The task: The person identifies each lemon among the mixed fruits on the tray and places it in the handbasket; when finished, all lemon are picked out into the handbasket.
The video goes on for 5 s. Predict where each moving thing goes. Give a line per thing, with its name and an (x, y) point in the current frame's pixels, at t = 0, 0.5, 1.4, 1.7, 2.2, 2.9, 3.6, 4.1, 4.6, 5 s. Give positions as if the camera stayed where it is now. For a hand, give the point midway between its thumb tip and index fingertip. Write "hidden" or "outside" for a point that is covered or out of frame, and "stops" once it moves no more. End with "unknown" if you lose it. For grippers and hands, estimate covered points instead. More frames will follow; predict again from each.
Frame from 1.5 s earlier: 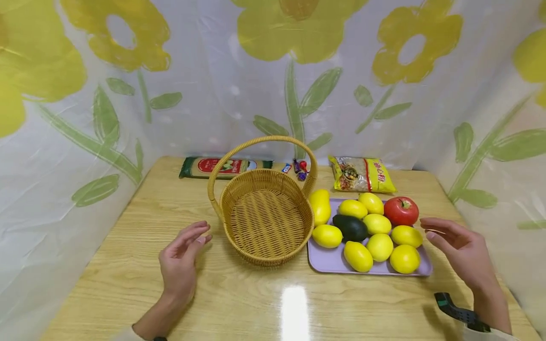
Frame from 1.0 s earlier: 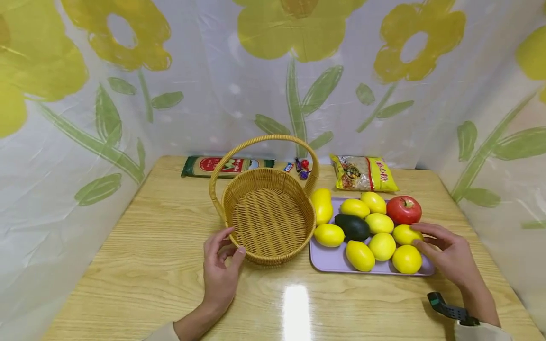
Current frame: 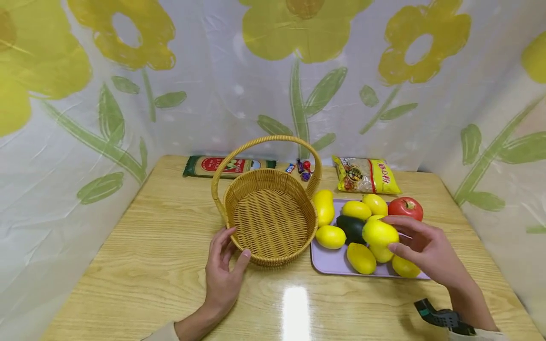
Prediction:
yellow lemon: (380, 233) (302, 234) (249, 227) stops
yellow lemon: (406, 264) (406, 264) (406, 264) (406, 264) (407, 264) (411, 261) (311, 236) (271, 243) (275, 191) (275, 191)
right hand: (378, 231) (297, 232) (330, 239) (399, 244) (404, 257) (405, 254) (306, 232) (273, 239) (353, 197) (367, 201)

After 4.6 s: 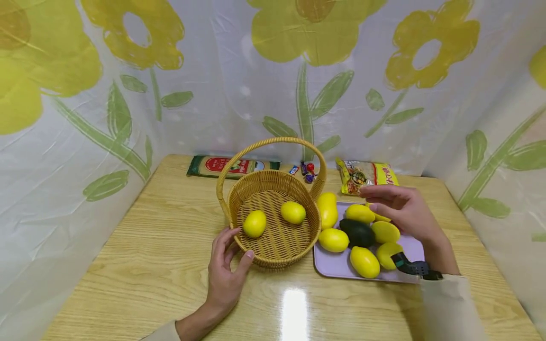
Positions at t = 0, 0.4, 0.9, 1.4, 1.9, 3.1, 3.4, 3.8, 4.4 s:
yellow lemon: (380, 210) (380, 210) (374, 209) (369, 202) (311, 232) (257, 237) stops
right hand: (357, 200) (371, 204) (360, 208) (360, 200) (304, 228) (383, 222) (386, 224) (379, 228) (377, 223)

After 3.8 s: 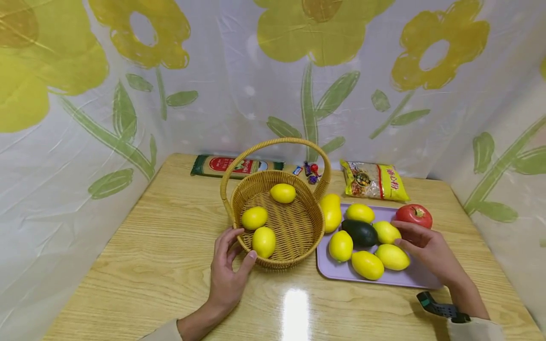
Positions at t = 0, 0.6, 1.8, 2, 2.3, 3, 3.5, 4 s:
yellow lemon: (386, 233) (384, 231) (271, 244) stops
yellow lemon: (392, 257) (392, 257) (392, 257) (392, 257) (392, 257) (392, 257) (392, 252) (353, 236)
right hand: (383, 230) (381, 225) (267, 240) (276, 237) (316, 229) (390, 243) (387, 247) (351, 231)

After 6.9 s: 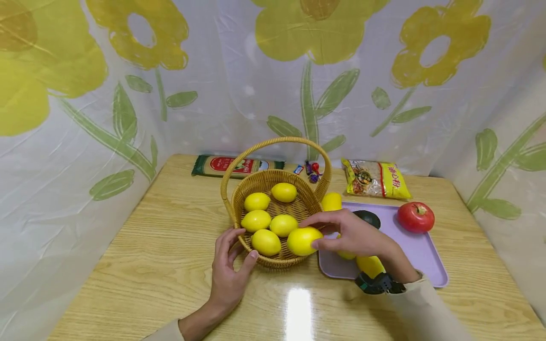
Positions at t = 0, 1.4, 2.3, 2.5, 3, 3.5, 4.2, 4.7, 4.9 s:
yellow lemon: (305, 241) (293, 244) stops
yellow lemon: (369, 264) (369, 264) (336, 221) (312, 215) (298, 212) stops
yellow lemon: (346, 252) (346, 252) (346, 252) (346, 252) (346, 252) (346, 252) (351, 259) (323, 236) (306, 232)
right hand: (299, 234) (371, 262) (337, 219) (312, 214) (319, 218) (366, 247) (349, 253) (324, 229) (302, 227)

